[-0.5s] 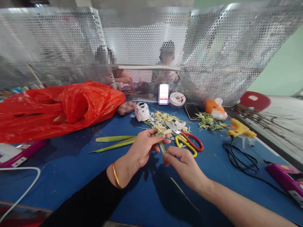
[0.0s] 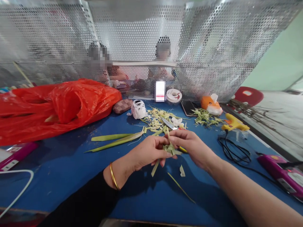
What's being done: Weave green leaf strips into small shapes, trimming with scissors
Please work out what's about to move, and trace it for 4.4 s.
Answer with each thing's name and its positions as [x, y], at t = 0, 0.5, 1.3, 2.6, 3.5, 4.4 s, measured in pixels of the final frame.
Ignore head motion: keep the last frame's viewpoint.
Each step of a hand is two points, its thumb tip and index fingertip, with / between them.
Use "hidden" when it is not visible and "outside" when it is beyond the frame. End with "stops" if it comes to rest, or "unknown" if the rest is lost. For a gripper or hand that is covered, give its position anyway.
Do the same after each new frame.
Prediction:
woven green leaf strip piece: [169, 148] [172, 149] [160, 141] [165, 138] [155, 120] [155, 121]
left hand: [173, 155]/[178, 149] [179, 151]/[179, 159] [172, 136]/[163, 143] [175, 140]/[172, 139] [166, 120]/[161, 129] [168, 125]/[166, 134]
right hand: [168, 137]/[168, 140] [170, 135]/[176, 140] [172, 138]/[180, 149] [168, 133]/[172, 141] [159, 105]/[156, 102] [154, 116]/[155, 120]

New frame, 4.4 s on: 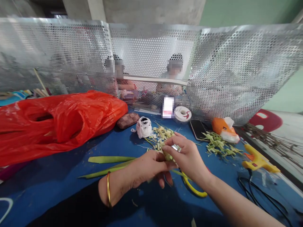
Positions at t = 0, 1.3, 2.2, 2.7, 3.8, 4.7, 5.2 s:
woven green leaf strip piece: [166, 153] [165, 156] [167, 156] [152, 140] [153, 137] [157, 143] [165, 154]
left hand: [183, 165]/[178, 172] [175, 153]/[175, 164] [174, 154]/[170, 164] [158, 133]/[161, 139] [158, 135]/[159, 141] [165, 140]/[160, 146] [173, 156]/[175, 168]
right hand: [165, 145]/[166, 152] [170, 137]/[168, 131] [166, 143]/[169, 146] [164, 138]/[164, 146] [162, 150]/[168, 161] [164, 149]/[167, 161] [165, 151]/[165, 154]

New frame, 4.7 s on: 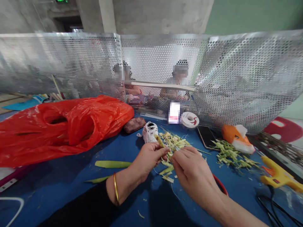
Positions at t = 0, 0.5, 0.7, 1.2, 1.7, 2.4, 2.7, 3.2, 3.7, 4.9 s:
woven green leaf strip piece: [165, 150] [175, 162] [175, 161] [172, 160] [174, 155] [170, 149] [171, 153] [174, 164] [172, 153] [167, 151]
left hand: [174, 147]/[168, 153] [184, 165]/[185, 179] [185, 168]/[185, 179] [183, 178]/[180, 188] [175, 145]/[181, 158] [173, 149]/[171, 152] [177, 155]/[172, 163] [186, 175]/[179, 183] [178, 151]/[175, 153] [169, 149]/[170, 153]
right hand: [173, 157]/[176, 171] [175, 159]/[174, 162] [173, 159]/[175, 161] [174, 160]/[175, 165] [190, 141]/[189, 148] [176, 159]/[178, 171] [182, 151]/[179, 153] [175, 158]/[178, 166] [200, 137]/[194, 131] [174, 152]/[171, 158]

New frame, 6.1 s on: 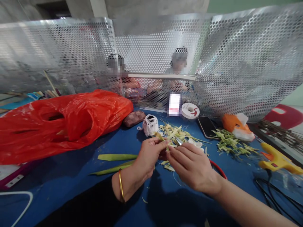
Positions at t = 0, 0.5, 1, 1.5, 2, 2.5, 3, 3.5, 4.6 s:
woven green leaf strip piece: [166, 146] [172, 155] [167, 140] [168, 137] [166, 138] [165, 135] [164, 136] [174, 153] [177, 158]
left hand: [173, 139]/[171, 144] [189, 161]/[185, 171] [171, 136]/[175, 139] [176, 140]/[178, 136] [173, 140]/[173, 134] [171, 138]/[171, 131] [170, 137]/[171, 137] [184, 169]/[183, 171] [184, 169]/[186, 176]
right hand: [172, 160]/[165, 158] [172, 148]/[171, 154] [196, 126]/[191, 124] [167, 147]/[167, 157] [167, 151]/[172, 162] [169, 144]/[171, 157] [176, 142]/[177, 150] [176, 154]/[174, 158] [173, 153]/[177, 157]

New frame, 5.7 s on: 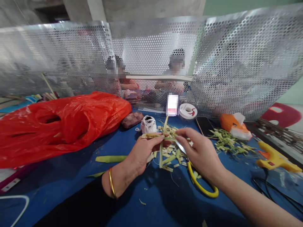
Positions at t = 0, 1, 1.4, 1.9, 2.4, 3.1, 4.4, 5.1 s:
woven green leaf strip piece: [164, 136] [158, 131] [166, 140] [166, 141] [168, 142] [168, 144] [148, 145] [145, 148]
scissors with red and yellow handles: [191, 159] [191, 159] [191, 159] [191, 159] [191, 159] [191, 159] [193, 158] [200, 166]
left hand: [168, 137]/[170, 135] [161, 135]/[163, 127] [167, 147]/[159, 149] [168, 139]/[165, 142] [171, 142]/[170, 146] [170, 142]/[170, 145] [149, 142]/[150, 146] [143, 147]/[146, 151]
right hand: [178, 136]/[177, 138] [176, 135]/[178, 149] [168, 145]/[171, 154] [172, 143]/[172, 149] [174, 143]/[172, 147] [172, 143]/[172, 146] [211, 178]/[197, 161] [193, 181]/[192, 156]

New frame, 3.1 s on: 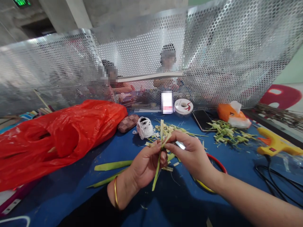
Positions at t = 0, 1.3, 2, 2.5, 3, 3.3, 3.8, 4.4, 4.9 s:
woven green leaf strip piece: [161, 145] [141, 150] [139, 153] [150, 161] stops
scissors with red and yellow handles: [192, 155] [193, 155] [198, 163] [194, 183] [194, 187] [194, 189] [194, 188] [193, 186] [192, 185]
left hand: [164, 143]/[164, 147] [141, 146]/[142, 150] [138, 152]/[140, 156] [152, 160]/[155, 159] [154, 164]/[152, 164] stops
right hand: [165, 144]/[165, 147] [211, 174]/[196, 157] [191, 181]/[189, 154] [196, 196]/[186, 173] [200, 199]/[189, 174] [203, 202]/[188, 175] [202, 200]/[188, 175] [201, 197]/[187, 175] [201, 196]/[187, 174]

